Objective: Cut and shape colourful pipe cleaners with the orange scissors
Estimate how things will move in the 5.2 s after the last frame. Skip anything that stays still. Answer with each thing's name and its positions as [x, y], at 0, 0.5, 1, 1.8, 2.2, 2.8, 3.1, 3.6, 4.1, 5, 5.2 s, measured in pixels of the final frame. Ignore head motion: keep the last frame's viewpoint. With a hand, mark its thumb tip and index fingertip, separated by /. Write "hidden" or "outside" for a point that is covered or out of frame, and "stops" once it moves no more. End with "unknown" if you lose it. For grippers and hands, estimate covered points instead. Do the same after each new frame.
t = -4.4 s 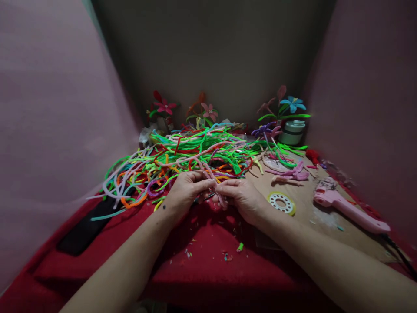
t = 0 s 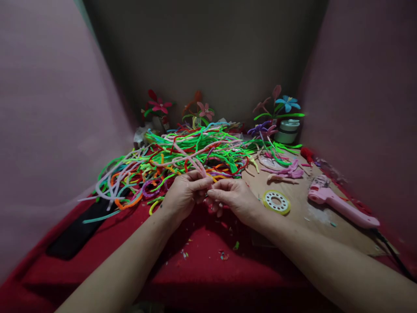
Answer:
light pink pipe cleaner: [206, 177] [206, 176] [205, 183] [207, 177] [207, 177] [206, 176] [205, 172] [212, 163] [217, 176] [216, 172] [217, 173]
left hand: [214, 179]/[209, 182] [214, 177]/[209, 181] [204, 170]/[201, 175] [215, 179]/[215, 183] [215, 178]/[212, 181] [217, 177]/[213, 180] [214, 174]/[212, 179] [215, 170]/[220, 172] [216, 182]/[217, 185] [212, 174]/[216, 170] [218, 177]/[215, 183]
right hand: [207, 192]/[211, 198] [209, 188]/[211, 195] [209, 193]/[208, 197] [211, 189]/[212, 195] [211, 190]/[212, 196] [211, 189]/[211, 194] [210, 186]/[213, 193] [218, 176]/[217, 180] [218, 185]/[224, 193] [217, 174]/[220, 184] [217, 178]/[220, 187]

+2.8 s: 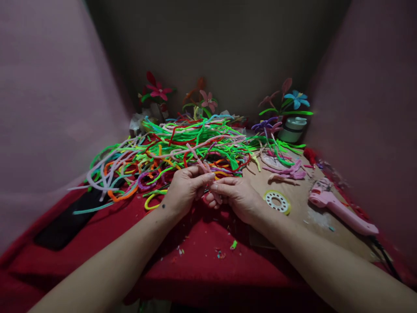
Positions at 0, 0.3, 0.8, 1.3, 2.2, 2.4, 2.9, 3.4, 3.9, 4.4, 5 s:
light pink pipe cleaner: [207, 172] [206, 168] [214, 159] [219, 174] [219, 170] [220, 171] [219, 171] [218, 172] [212, 179] [212, 183] [217, 180]
left hand: [218, 175]/[214, 177] [215, 171]/[213, 176] [217, 166]/[222, 169] [217, 180]/[218, 183] [215, 171]/[218, 168] [221, 175]/[217, 181] [220, 171]/[217, 179] [212, 175]/[213, 184] [211, 176]/[210, 185] [217, 174]/[216, 182] [216, 171]/[217, 177]
right hand: [212, 186]/[211, 191] [211, 183]/[214, 191] [220, 174]/[219, 178] [220, 183]/[225, 192] [220, 172]/[222, 183] [220, 176]/[222, 187] [218, 174]/[218, 183] [218, 178]/[217, 185] [215, 180]/[214, 189] [215, 176]/[216, 188] [212, 181]/[215, 193]

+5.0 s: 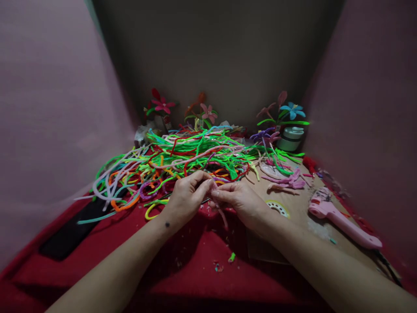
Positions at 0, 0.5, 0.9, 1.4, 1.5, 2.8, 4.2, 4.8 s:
light pink pipe cleaner: [215, 190] [215, 194] [214, 194] [214, 196] [214, 197] [225, 178] [218, 181] [220, 182]
left hand: [214, 181]/[215, 188] [217, 183]/[214, 190] [218, 184]/[213, 193] [220, 184]/[215, 192] [220, 185]/[215, 193] [223, 194]/[229, 196] [216, 195]/[216, 196] [215, 195]/[222, 195]
right hand: [210, 192]/[213, 204] [209, 197]/[212, 208] [211, 202]/[214, 210] [211, 196]/[216, 201] [210, 197]/[216, 200] [221, 182]/[222, 185] [216, 181]/[223, 195] [214, 187]/[221, 193]

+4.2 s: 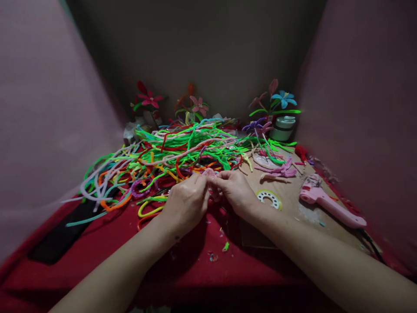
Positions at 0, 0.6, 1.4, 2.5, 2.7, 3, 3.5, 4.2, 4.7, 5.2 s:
left hand: [208, 188]/[208, 190] [207, 189]/[213, 189] [213, 181]/[208, 186] [217, 184]/[214, 184] [216, 181]/[214, 185] [216, 178]/[215, 186] [208, 174]/[205, 184] [210, 180]/[208, 184] [212, 181]/[209, 183] [213, 182]/[210, 185]
right hand: [206, 175]/[214, 188] [204, 180]/[213, 186] [208, 176]/[211, 179] [212, 172]/[213, 179] [213, 170]/[213, 177] [213, 170]/[213, 176] [209, 175]/[209, 173] [209, 177]/[211, 179] [212, 176]/[213, 179] [210, 177]/[211, 183]

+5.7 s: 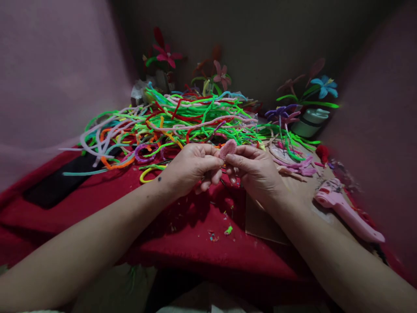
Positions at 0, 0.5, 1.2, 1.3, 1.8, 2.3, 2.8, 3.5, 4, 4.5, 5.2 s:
light pink pipe cleaner: [227, 150] [228, 152] [222, 153] [221, 150] [224, 154] [221, 159] [223, 158] [217, 165] stops
left hand: [225, 165]/[225, 168] [222, 167]/[224, 163] [226, 158]/[222, 160] [225, 158]/[223, 160] [223, 150]/[223, 153] [226, 165]/[220, 162] [224, 154]/[223, 149] [219, 159]/[217, 164] [220, 161]/[217, 167] [224, 156]/[215, 167] [221, 149]/[217, 158]
right hand: [229, 156]/[227, 157] [225, 155]/[224, 160] [223, 157]/[221, 159] [223, 156]/[221, 156] [225, 152]/[223, 162] [219, 160]/[220, 165] [220, 164]/[221, 166] [218, 168]/[217, 173] [216, 170]/[217, 180] [214, 169]/[217, 180] [213, 164]/[220, 180]

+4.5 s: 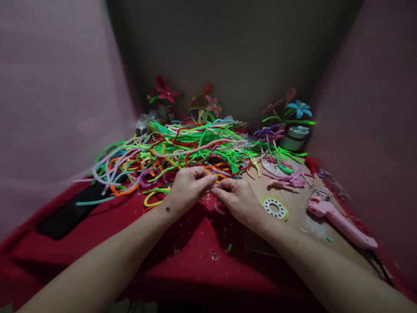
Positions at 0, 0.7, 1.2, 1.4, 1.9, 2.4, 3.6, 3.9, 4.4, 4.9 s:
light pink pipe cleaner: [216, 186] [214, 186] [213, 192] [213, 192] [213, 188] [217, 189] [228, 171] [223, 174] [218, 177] [216, 181]
left hand: [219, 176]/[212, 186] [216, 171]/[213, 179] [213, 179]/[212, 186] [213, 180]/[212, 186] [216, 177]/[212, 187] [215, 177]/[212, 185] [229, 204]/[222, 212] [217, 176]/[216, 178] [218, 175]/[215, 180] [220, 188]/[213, 187]
right hand: [212, 188]/[215, 199] [210, 184]/[217, 198] [208, 191]/[216, 201] [208, 191]/[216, 203] [211, 189]/[216, 202] [212, 187]/[220, 198] [224, 172]/[229, 180] [221, 174]/[224, 184] [214, 184]/[216, 192] [215, 193]/[218, 197]

